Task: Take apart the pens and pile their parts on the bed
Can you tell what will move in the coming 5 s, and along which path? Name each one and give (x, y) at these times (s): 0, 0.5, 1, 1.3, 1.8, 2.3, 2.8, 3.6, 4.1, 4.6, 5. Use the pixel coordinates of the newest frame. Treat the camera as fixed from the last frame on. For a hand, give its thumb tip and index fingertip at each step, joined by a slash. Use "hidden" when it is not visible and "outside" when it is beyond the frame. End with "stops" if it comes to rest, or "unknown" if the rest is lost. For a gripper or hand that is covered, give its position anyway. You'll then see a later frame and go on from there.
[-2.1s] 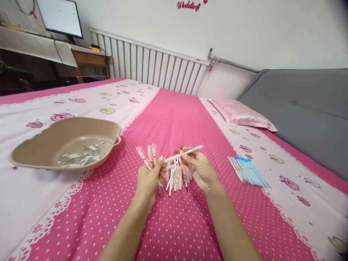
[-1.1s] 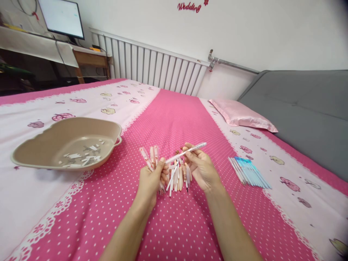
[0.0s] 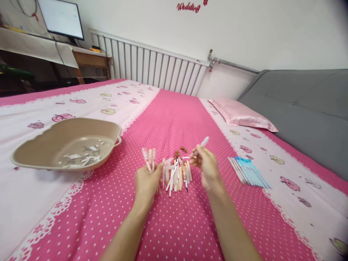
pale pink pen: (200, 147) (180, 159) (179, 166) hidden hidden hidden hidden hidden hidden hidden hidden
pale pink pen: (153, 164) (153, 164) (153, 165) (154, 163) (115, 217) outside outside outside outside outside outside
pale pink pen: (151, 164) (150, 164) (150, 164) (151, 163) (107, 221) outside outside outside outside outside outside
pale pink pen: (147, 163) (147, 163) (147, 162) (146, 161) (98, 226) outside outside outside outside outside outside
right hand: (199, 145)/(195, 151) (176, 160)/(180, 172) (174, 165)/(179, 179) (179, 160)/(182, 169) (219, 211)/(228, 201) outside unknown

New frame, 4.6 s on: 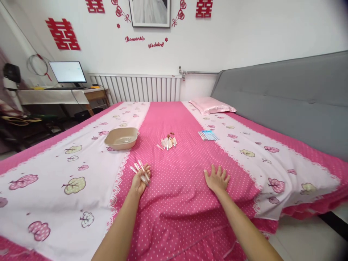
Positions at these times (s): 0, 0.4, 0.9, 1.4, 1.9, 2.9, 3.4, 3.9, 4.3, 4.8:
pale pink pen: (144, 170) (144, 170) (148, 165) (156, 151) (159, 144) (157, 146) stops
pale pink pen: (141, 172) (142, 172) (146, 167) (152, 152) (150, 157) (147, 157) stops
pale pink pen: (138, 174) (139, 173) (143, 167) (150, 152) (148, 157) (145, 156) stops
left hand: (146, 171)/(146, 164) (147, 173)/(148, 164) (152, 166)/(151, 159) (158, 151)/(157, 147) (156, 151)/(155, 150) (154, 151)/(153, 153) (150, 152)/(153, 156) (151, 151)/(155, 157) (154, 152)/(153, 154) (155, 152)/(152, 154)

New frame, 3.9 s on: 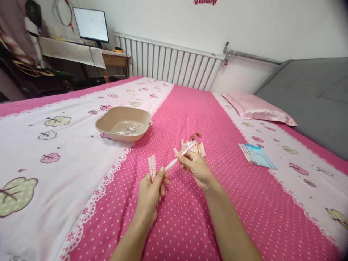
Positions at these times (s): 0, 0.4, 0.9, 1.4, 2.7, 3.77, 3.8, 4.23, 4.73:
pale pink pen: (178, 158) (178, 158) (178, 158) (179, 158) (187, 159) (174, 158) (173, 158) (180, 150) (206, 155)
left hand: (165, 168)/(168, 177) (171, 171)/(166, 171) (172, 172)/(164, 168) (164, 168)/(169, 179) (166, 170)/(168, 182) (165, 168)/(164, 176) (166, 169)/(165, 175) (171, 170)/(168, 172) (168, 170)/(168, 175)
right hand: (177, 156)/(178, 158) (177, 155)/(177, 158) (177, 154)/(177, 157) (178, 156)/(177, 158) (200, 142)/(197, 148) (170, 167)/(167, 167) (169, 167)/(166, 167) (180, 155)/(178, 157) (211, 156)/(209, 161)

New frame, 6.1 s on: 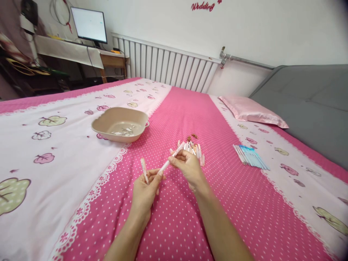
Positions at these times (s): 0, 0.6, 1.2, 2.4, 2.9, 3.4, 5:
left hand: (165, 171)/(162, 173) (163, 170)/(165, 183) (167, 172)/(159, 167) (165, 171)/(159, 168) (163, 171)/(159, 165) (153, 167)/(161, 180) (157, 169)/(162, 175)
right hand: (169, 157)/(172, 155) (171, 158)/(173, 156) (175, 154)/(175, 148) (175, 155)/(175, 149) (174, 155)/(175, 149) (177, 153)/(178, 147) unknown

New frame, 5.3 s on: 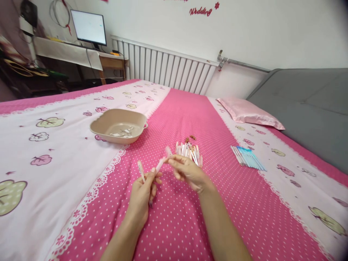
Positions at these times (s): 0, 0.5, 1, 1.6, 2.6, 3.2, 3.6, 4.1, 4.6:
pale pink pen: (170, 154) (197, 153) hidden hidden hidden hidden hidden hidden hidden
pale pink pen: (143, 178) (147, 179) (155, 180) (171, 166) (172, 159) (172, 158) (171, 160) (173, 158) (196, 150)
left hand: (157, 170)/(161, 176) (159, 173)/(159, 171) (164, 184)/(164, 175) (172, 181)/(169, 173) (161, 173)/(161, 175) (158, 171)/(161, 177) (164, 174)/(159, 169) (154, 169)/(160, 179) (156, 170)/(159, 180)
right hand: (171, 162)/(166, 161) (193, 154)/(191, 154) (200, 155)/(196, 151) (173, 154)/(171, 160) (170, 160)/(168, 158) (172, 157)/(170, 155) (171, 157)/(170, 155) (181, 149)/(178, 151) (203, 142)/(199, 147)

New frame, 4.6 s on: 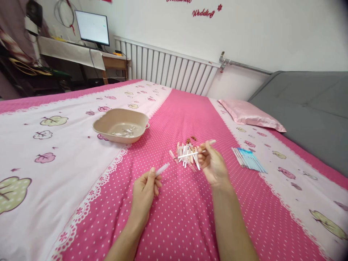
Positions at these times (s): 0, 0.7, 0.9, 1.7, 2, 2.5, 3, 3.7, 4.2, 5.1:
pale pink pen: (197, 151) (195, 150) (173, 158) (199, 153) (199, 149) hidden hidden hidden hidden hidden
bunch of blue pens: (249, 159) (249, 159) (249, 159) (249, 159) (249, 159) (249, 159) (248, 154) (244, 152) (236, 149) hidden
left hand: (158, 170)/(161, 179) (157, 168)/(158, 175) (159, 169)/(159, 172) (169, 178)/(167, 178) (171, 180)/(168, 179) (192, 200)/(187, 181) (190, 197)/(185, 181) (189, 196)/(186, 182) stops
right hand: (204, 142)/(201, 147) (188, 154)/(189, 159) (167, 168)/(167, 170) (196, 156)/(197, 157) (198, 151)/(200, 149) (221, 148)/(230, 146) (255, 158)/(274, 168) (236, 155)/(262, 158) (231, 155)/(242, 153) unknown

